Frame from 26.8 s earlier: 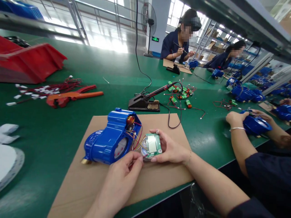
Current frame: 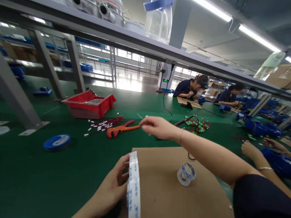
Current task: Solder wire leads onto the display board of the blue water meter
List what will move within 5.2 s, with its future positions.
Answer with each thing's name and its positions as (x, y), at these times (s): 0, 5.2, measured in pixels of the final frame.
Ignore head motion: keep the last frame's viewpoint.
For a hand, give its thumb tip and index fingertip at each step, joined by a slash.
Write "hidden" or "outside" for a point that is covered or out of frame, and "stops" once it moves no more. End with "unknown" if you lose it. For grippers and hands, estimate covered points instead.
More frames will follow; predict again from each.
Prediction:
white foam tape scrap: (146, 118) (191, 130)
right hand: (142, 139)/(141, 136) outside

